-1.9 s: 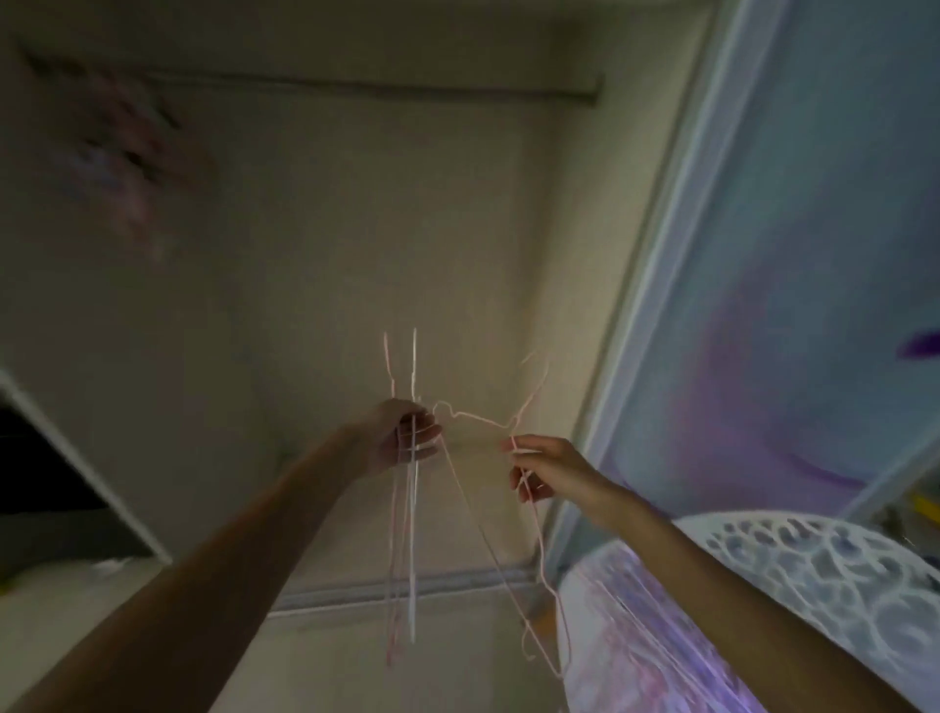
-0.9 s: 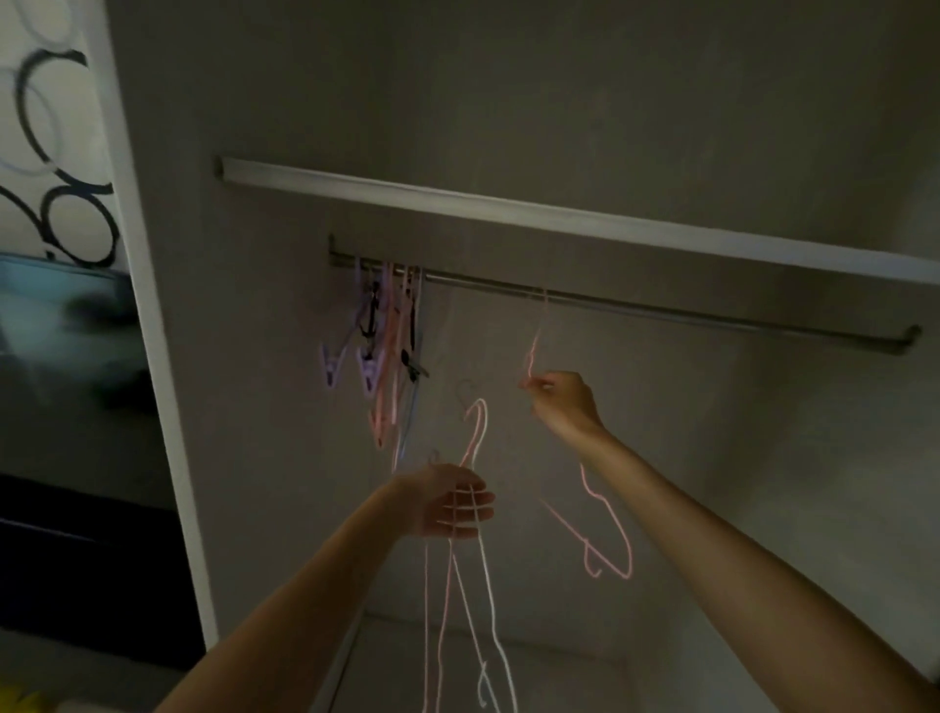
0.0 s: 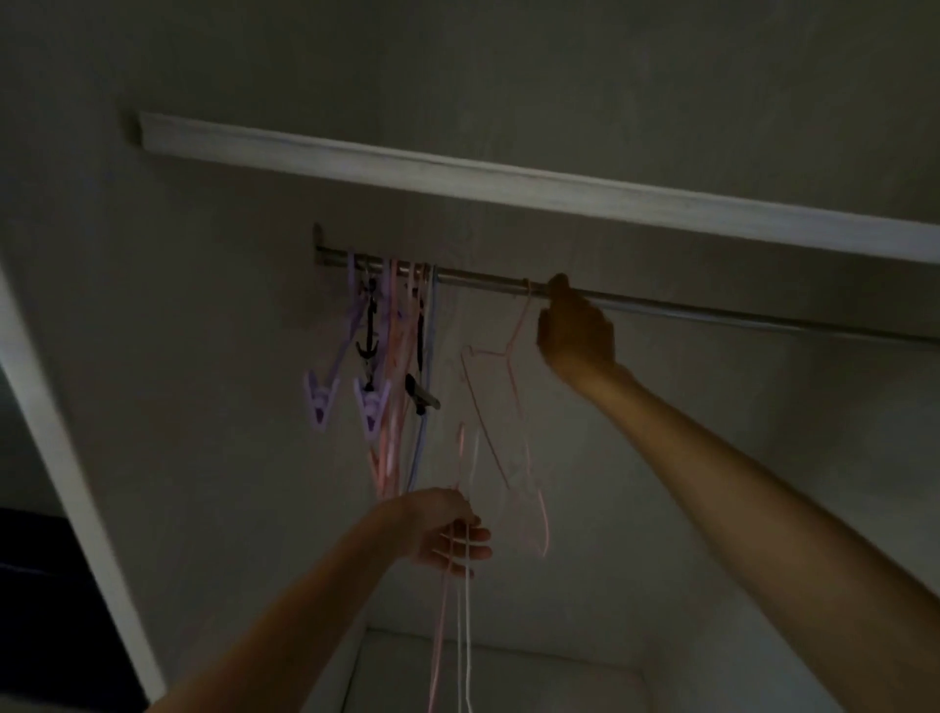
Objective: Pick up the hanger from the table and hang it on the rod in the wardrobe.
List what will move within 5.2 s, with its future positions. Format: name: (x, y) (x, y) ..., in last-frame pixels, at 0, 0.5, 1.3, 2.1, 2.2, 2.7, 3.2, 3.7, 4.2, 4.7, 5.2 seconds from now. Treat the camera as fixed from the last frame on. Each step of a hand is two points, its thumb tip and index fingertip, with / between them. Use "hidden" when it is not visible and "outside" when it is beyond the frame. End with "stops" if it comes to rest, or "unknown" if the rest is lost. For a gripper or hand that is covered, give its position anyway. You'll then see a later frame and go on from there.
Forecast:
pink wire hanger: (504, 415) (449, 391) (440, 386) (440, 386) (440, 386) (440, 386) (440, 386) hidden hidden hidden hidden
white wire hanger: (466, 595) (453, 650) outside (709, 579) (694, 503) (536, 422) (509, 410) (440, 402) (453, 408) (453, 408) hidden
pink wire hanger: (445, 595) (421, 650) outside (562, 658) (536, 617) (481, 558) (441, 562) (391, 614) outside (660, 688) (556, 405)
left hand: (470, 526)/(479, 532) (444, 574)/(454, 587) (452, 632)/(463, 651) (567, 541)/(579, 559) (547, 504)/(556, 518) (494, 468)/(496, 477) (469, 477)/(465, 481) (417, 518)/(419, 524) (493, 649)/(500, 665) (542, 542)/(541, 549) (511, 301)/(509, 270)
right hand: (548, 313)/(555, 275) (458, 312)/(479, 262) (473, 661)/(458, 662) (660, 493)/(638, 492) (636, 410)/(628, 414) (529, 358)/(533, 361) (495, 320)/(517, 266) (439, 334)/(453, 266) outside (622, 610)/(606, 608) (552, 361)/(543, 367)

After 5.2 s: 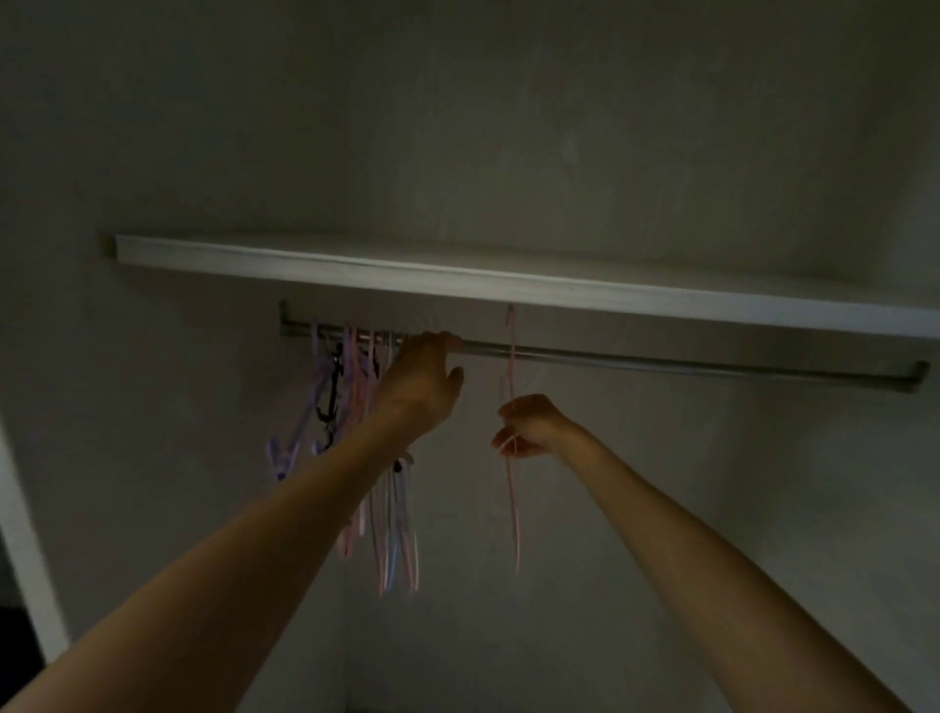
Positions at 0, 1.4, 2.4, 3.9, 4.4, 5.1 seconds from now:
pink wire hanger: (511, 456) (399, 468) hidden hidden hidden hidden
left hand: (460, 363)/(458, 334) (407, 357)/(413, 323) outside outside outside outside
right hand: (505, 414)/(498, 420) (395, 421)/(410, 380) outside outside outside outside

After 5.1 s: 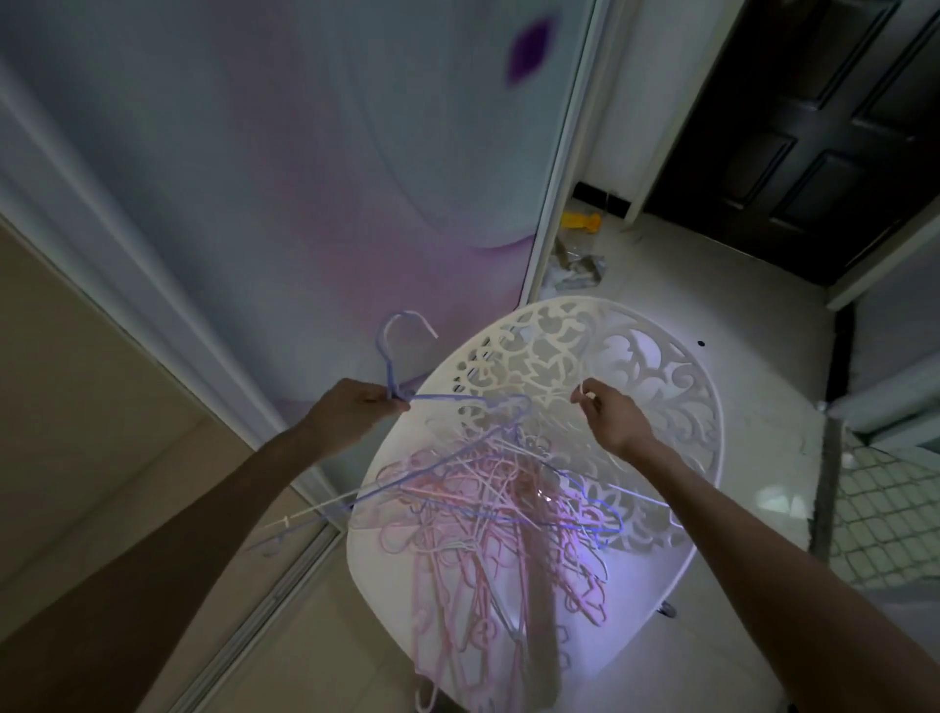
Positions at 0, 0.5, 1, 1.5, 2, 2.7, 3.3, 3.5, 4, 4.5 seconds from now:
thin white wire hanger: (590, 463) (576, 504) (604, 515) (633, 534) outside outside outside outside outside outside
blue hanger: (399, 448) (398, 516) (414, 535) (400, 555) outside outside outside outside hidden hidden
white hanger: (389, 459) (381, 523) (393, 542) (385, 564) outside outside outside outside hidden hidden
left hand: (410, 400)/(399, 412) (408, 442)/(409, 452) (426, 460)/(425, 469) (419, 462)/(418, 474) (198, 700)/outside outside outside outside unknown
right hand: (583, 397)/(575, 407) (570, 435)/(574, 451) (583, 440)/(589, 458) (591, 420)/(588, 444) (383, 593)/(378, 635) (354, 683)/outside (126, 709)/outside outside outside unknown

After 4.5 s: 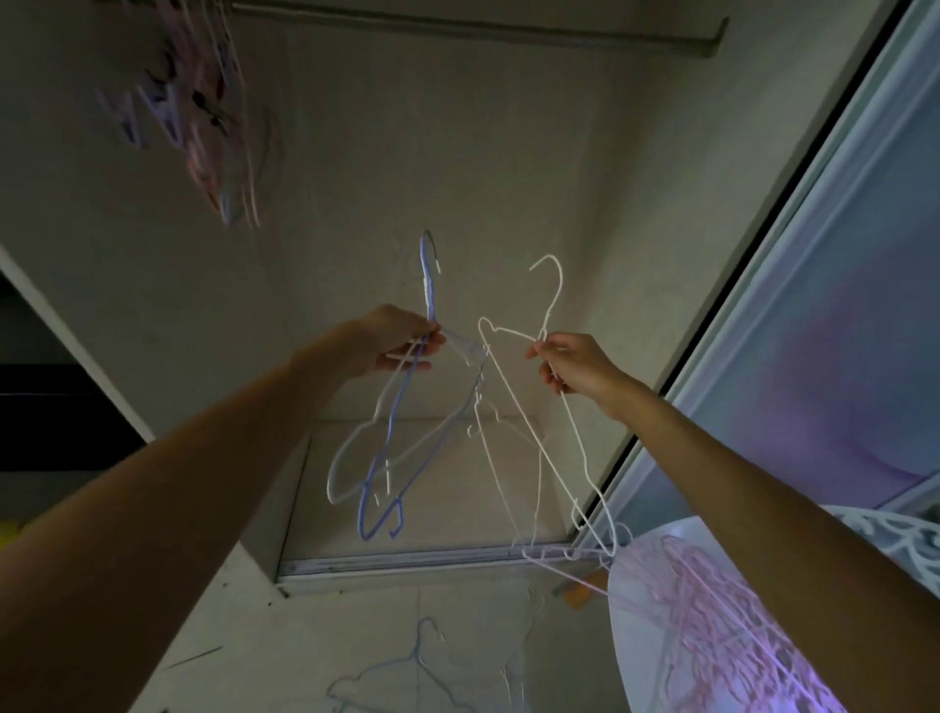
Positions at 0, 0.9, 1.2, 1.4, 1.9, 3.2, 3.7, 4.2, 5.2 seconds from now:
thin white wire hanger: (554, 419) (484, 345) (465, 308) (450, 278) (422, 193) (345, 144) (259, 122) (251, 121) (251, 121)
blue hanger: (416, 404) (349, 321) (318, 296) (308, 275) (281, 227) (240, 218) (217, 229) (201, 243) (262, 320)
white hanger: (389, 412) (324, 320) (303, 289) (294, 276) (273, 228) (227, 224) (204, 235) (183, 238) (223, 328)
thin white wire hanger: (510, 470) (380, 386) (352, 344) (338, 311) (283, 302) (238, 279) (225, 260) (213, 299) (426, 412)
left hand: (434, 325)/(442, 337) (368, 247)/(374, 254) (338, 219)/(345, 227) (323, 197)/(328, 206) (289, 153)/(292, 159) (246, 159)/(250, 161) (222, 158)/(232, 165) (210, 155)/(219, 159) (272, 235)/(266, 244)
right hand: (539, 344)/(525, 357) (466, 268)/(451, 281) (443, 232)/(430, 250) (423, 197)/(412, 217) (373, 104)/(368, 120) (324, 46)/outside (228, 49)/outside (292, 154)/(289, 162) (415, 319)/(411, 336)

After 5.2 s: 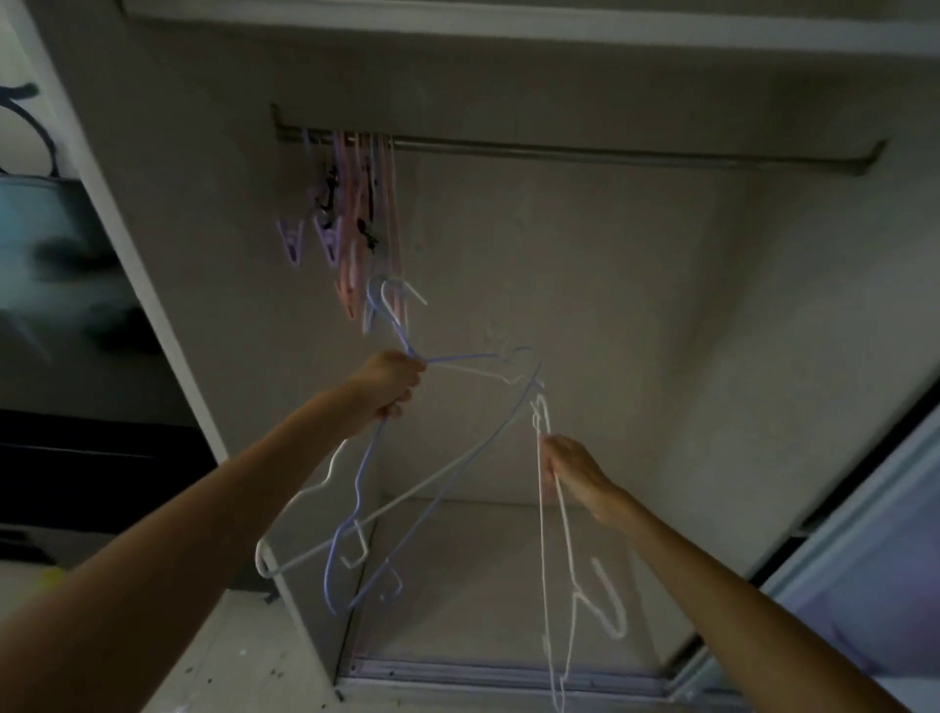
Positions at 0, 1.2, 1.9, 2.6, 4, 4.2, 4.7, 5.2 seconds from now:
blue hanger: (411, 448) (504, 436) (503, 442) (548, 445) (442, 417) (443, 378) (430, 352) (399, 353)
white hanger: (374, 456) (485, 439) (506, 455) (545, 457) (433, 418) (438, 379) (423, 353) (392, 354)
thin white wire hanger: (562, 551) (676, 500) (626, 555) (556, 489) (585, 293) (552, 271) (510, 278) (470, 253)
left hand: (426, 359)/(424, 372) (476, 380)/(465, 396) (487, 385)/(484, 396) (561, 388)/(568, 390) (473, 346)/(467, 348) (468, 323)/(461, 324) (452, 294)/(448, 296) (425, 303)/(420, 305)
right hand: (547, 440)/(547, 462) (669, 383)/(641, 393) (701, 406)/(693, 424) (612, 376)/(627, 369) (558, 195)/(559, 202) (517, 186)/(527, 162) (478, 199)/(492, 194) (437, 185)/(454, 133)

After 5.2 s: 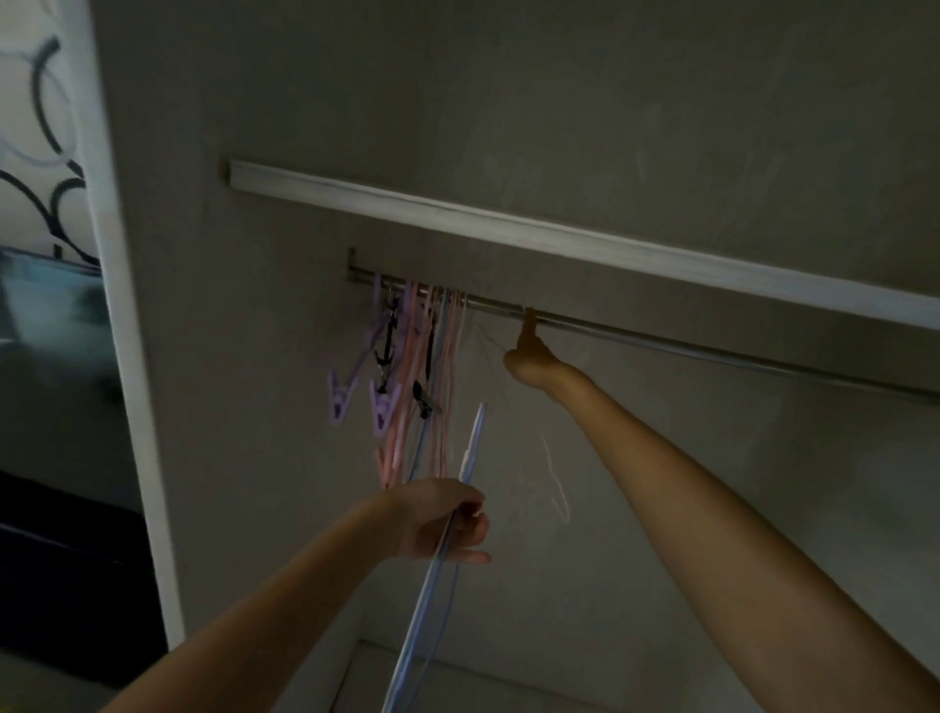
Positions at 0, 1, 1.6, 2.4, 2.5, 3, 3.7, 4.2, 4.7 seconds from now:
blue hanger: (441, 573) outside outside outside outside (616, 427) (508, 429) (451, 401) (461, 442)
white hanger: (432, 573) outside outside outside (565, 700) (485, 620) (457, 575) (425, 598) outside
thin white wire hanger: (526, 419) (454, 409) (454, 409) (454, 409) (454, 409) (454, 409) hidden hidden hidden
left hand: (480, 502)/(478, 515) (454, 638)/(453, 679) (585, 664)/(604, 684) (588, 595)/(608, 594) (564, 576)/(585, 586) (489, 529)/(509, 548) (468, 509)/(488, 529) (445, 534)/(459, 552) (471, 627)/(499, 689)
right hand: (510, 355)/(534, 303) (477, 658)/(476, 690) (599, 675)/(597, 692) (572, 645)/(564, 661) (607, 620)/(590, 637) (608, 387)/(598, 391) (548, 354)/(559, 320) (449, 348)/(473, 302) (508, 683)/(494, 705)

